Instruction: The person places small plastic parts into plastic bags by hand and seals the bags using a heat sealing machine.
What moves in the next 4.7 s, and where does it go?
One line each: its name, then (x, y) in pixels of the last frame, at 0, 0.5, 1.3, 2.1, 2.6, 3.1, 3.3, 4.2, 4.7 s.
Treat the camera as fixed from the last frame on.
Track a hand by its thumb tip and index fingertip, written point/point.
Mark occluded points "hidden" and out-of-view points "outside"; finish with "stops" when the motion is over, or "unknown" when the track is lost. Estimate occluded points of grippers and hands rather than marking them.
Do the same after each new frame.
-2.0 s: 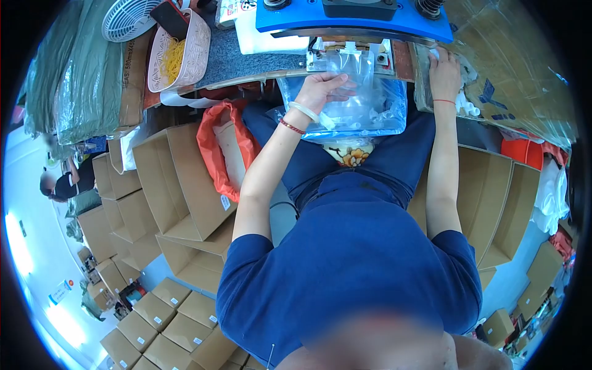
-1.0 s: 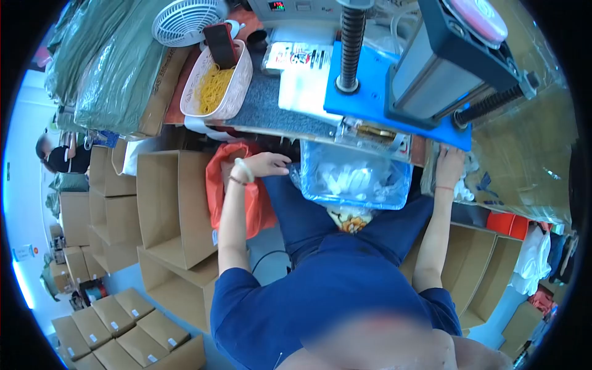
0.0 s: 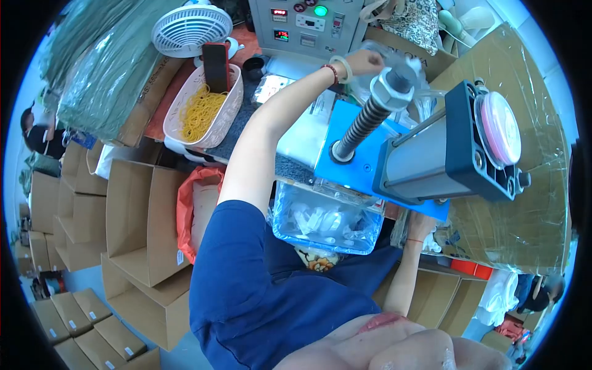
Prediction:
clear plastic pouch: hidden hidden (286, 175) (336, 239) (345, 219) (347, 210) (347, 210) hidden hidden
white plastic spout: hidden hidden hidden hidden hidden hidden hidden (375, 232) (363, 192)
left hand: (381, 77)/(381, 74) (297, 232)/(299, 227) (290, 191)/(295, 184) (337, 245)/(338, 244) (349, 209)/(353, 206) (303, 147)/(303, 124) (302, 151)/(300, 132) (327, 226)/(328, 217) (340, 220)/(346, 219)
right hand: (418, 197)/(429, 187) (416, 200)/(424, 197) (419, 215)/(424, 208) (363, 242)/(366, 229) (423, 209)/(432, 204) (417, 206)/(422, 198) (418, 202)/(422, 194) (373, 241)/(379, 229) (388, 219)/(390, 206)

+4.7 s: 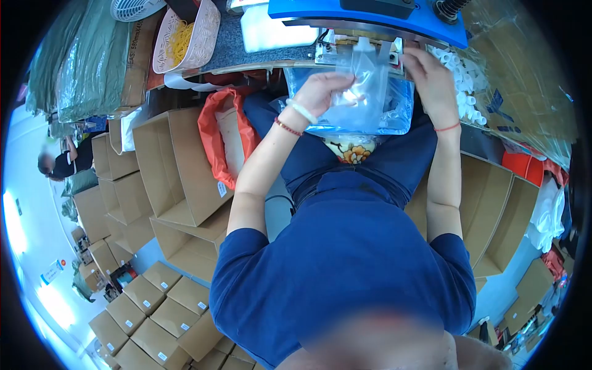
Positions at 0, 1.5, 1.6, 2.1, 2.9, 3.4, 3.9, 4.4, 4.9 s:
clear plastic pouch: hidden (337, 78) (342, 82) (360, 78) (357, 77) hidden hidden hidden hidden
white plastic spout: hidden (378, 71) (368, 71) (361, 42) hidden hidden hidden hidden hidden
clear plastic pouch: hidden hidden hidden hidden (313, 69) (354, 109) (361, 78) (359, 77) hidden
clear plastic pouch: hidden hidden hidden hidden hidden hidden hidden (294, 57) (335, 87)
left hand: (348, 80)/(357, 80) (328, 83)/(327, 73) (333, 85)/(334, 76) (351, 67)/(359, 66) (304, 77)/(302, 70) (345, 104)/(350, 105) (347, 60)/(354, 59) (298, 64)/(298, 51) (329, 91)/(328, 83)
right hand: (402, 66)/(400, 52) (379, 84)/(380, 68) (374, 81)/(375, 64) (439, 73)/(446, 70) (375, 96)/(375, 82) (370, 89)/(371, 82) (432, 70)/(432, 59) (448, 70)/(449, 62) (370, 81)/(371, 64)

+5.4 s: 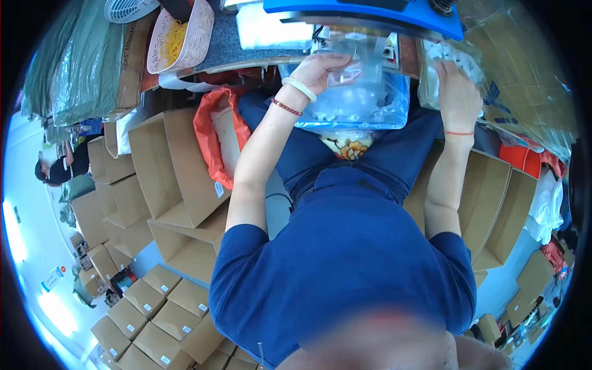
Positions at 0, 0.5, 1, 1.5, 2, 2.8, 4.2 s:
white plastic spout: (357, 57) (356, 49) (356, 42) hidden hidden hidden hidden
clear plastic pouch: hidden (288, 47) (326, 74) (356, 75) (356, 72) hidden hidden
white plastic spout: hidden (442, 68) (364, 66) (357, 38) hidden hidden hidden
clear plastic pouch: hidden hidden hidden hidden (285, 40) (348, 100) hidden
white plastic spout: hidden hidden hidden hidden (438, 54) (362, 81) hidden
left hand: (344, 59)/(354, 59) (295, 58)/(294, 42) (323, 82)/(320, 75) (347, 61)/(356, 60) (296, 52)/(292, 41) (340, 98)/(345, 95) (322, 81)/(322, 73)
right hand: (433, 68)/(436, 61) (436, 71)/(441, 59) (368, 76)/(369, 60) (418, 55)/(420, 43) (436, 62)/(439, 52) (369, 79)/(367, 65) (369, 75)/(368, 57)

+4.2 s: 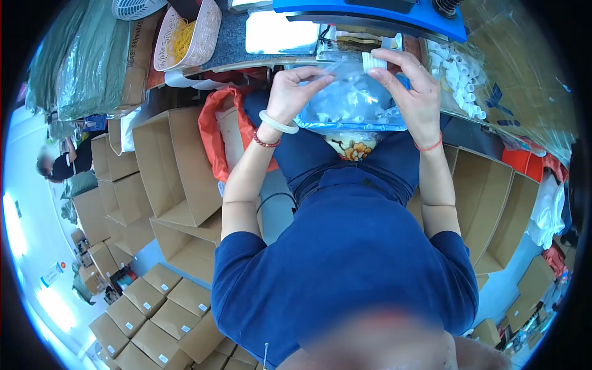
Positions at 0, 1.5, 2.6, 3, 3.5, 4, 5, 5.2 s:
stack of clear plastic pouches: (281, 32) (281, 32) (281, 32) (281, 32) (281, 32) (281, 32) (271, 28) (266, 27)
clear plastic pouch: (337, 74) (356, 84) hidden hidden hidden hidden hidden hidden
white plastic spout: (374, 62) (359, 40) hidden hidden hidden hidden hidden hidden
clear plastic pouch: hidden (327, 69) (361, 79) (361, 79) hidden hidden hidden hidden
white plastic spout: hidden (367, 73) (364, 47) (362, 40) hidden hidden hidden hidden
clear plastic pouch: hidden hidden (286, 47) (325, 64) (341, 78) (359, 95) (360, 68) (360, 68)
white plastic spout: hidden hidden hidden (397, 94) (387, 68) (374, 60) (365, 44) (364, 41)
left hand: (329, 81)/(329, 74) (310, 73)/(308, 64) (296, 62)/(293, 46) (311, 73)/(307, 65) (338, 86)/(336, 80) (354, 90)/(359, 91) (269, 28)/(249, 25) (268, 23)/(254, 17)
right hand: (375, 75)/(375, 58) (370, 85)/(370, 69) (437, 63)/(435, 51) (393, 97)/(397, 84) (380, 79)/(384, 64) (386, 65)/(388, 54) (284, 64)/(289, 45) (284, 66)/(290, 45)

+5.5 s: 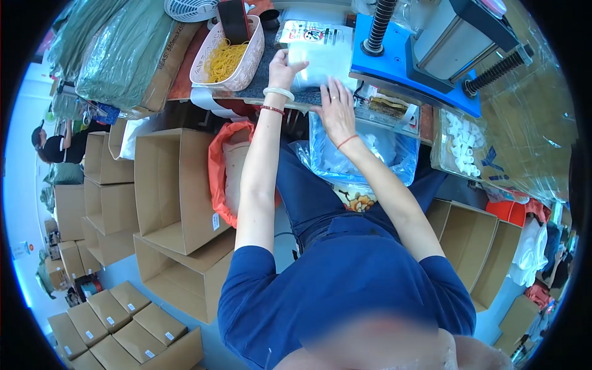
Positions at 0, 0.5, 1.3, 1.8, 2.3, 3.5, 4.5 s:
stack of clear plastic pouches: (320, 65) (310, 40) (321, 59) (330, 73) stops
clear plastic pouch: hidden hidden (303, 82) (307, 95) (368, 130) (382, 132) hidden
white plastic spout: hidden hidden hidden (452, 132) (417, 135) hidden hidden
left hand: (308, 63)/(299, 51) (323, 64)/(329, 53) (329, 94)/(324, 75) (321, 106)/(323, 100) (368, 136)/(367, 129) (335, 61)/(327, 43) (359, 128)/(357, 122)
right hand: (314, 108)/(326, 86) (328, 92)/(329, 89) (446, 135)/(447, 132) (452, 133)/(454, 125) (416, 145)/(419, 133) (445, 128)/(448, 116) (405, 147)/(407, 134)

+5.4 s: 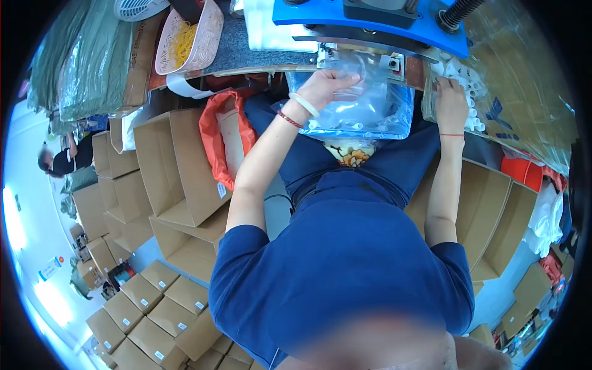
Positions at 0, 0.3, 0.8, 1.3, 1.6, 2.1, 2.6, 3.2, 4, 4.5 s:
clear plastic pouch: hidden (281, 44) (321, 77) (356, 98) (361, 87) (361, 80) hidden hidden hidden hidden
white plastic spout: hidden (449, 80) (367, 75) (368, 60) hidden hidden hidden hidden hidden hidden
clear plastic pouch: hidden hidden hidden hidden hidden (281, 61) (347, 103) (363, 85) (359, 90) hidden
white plastic spout: hidden hidden hidden hidden hidden (417, 84) (364, 82) (363, 69) (362, 52) hidden
clear plastic pouch: hidden hidden hidden hidden hidden hidden hidden hidden (334, 73) (357, 104)
white plastic spout: hidden hidden hidden hidden hidden hidden hidden hidden (377, 89) (374, 70)
left hand: (350, 76)/(356, 75) (303, 61)/(298, 44) (310, 87)/(308, 78) (346, 86)/(353, 87) (347, 69)/(352, 68) (293, 72)/(291, 65) (334, 101)/(335, 96) (340, 63)/(346, 63) (317, 85)/(318, 78) (351, 100)/(358, 102)
right hand: (437, 86)/(441, 77) (441, 74)/(453, 68) (366, 90)/(367, 71) (393, 74)/(393, 63) (436, 67)/(435, 58) (420, 89)/(422, 78) (369, 91)/(366, 76) (441, 80)/(442, 70) (382, 97)/(383, 84) (385, 79)/(384, 68)

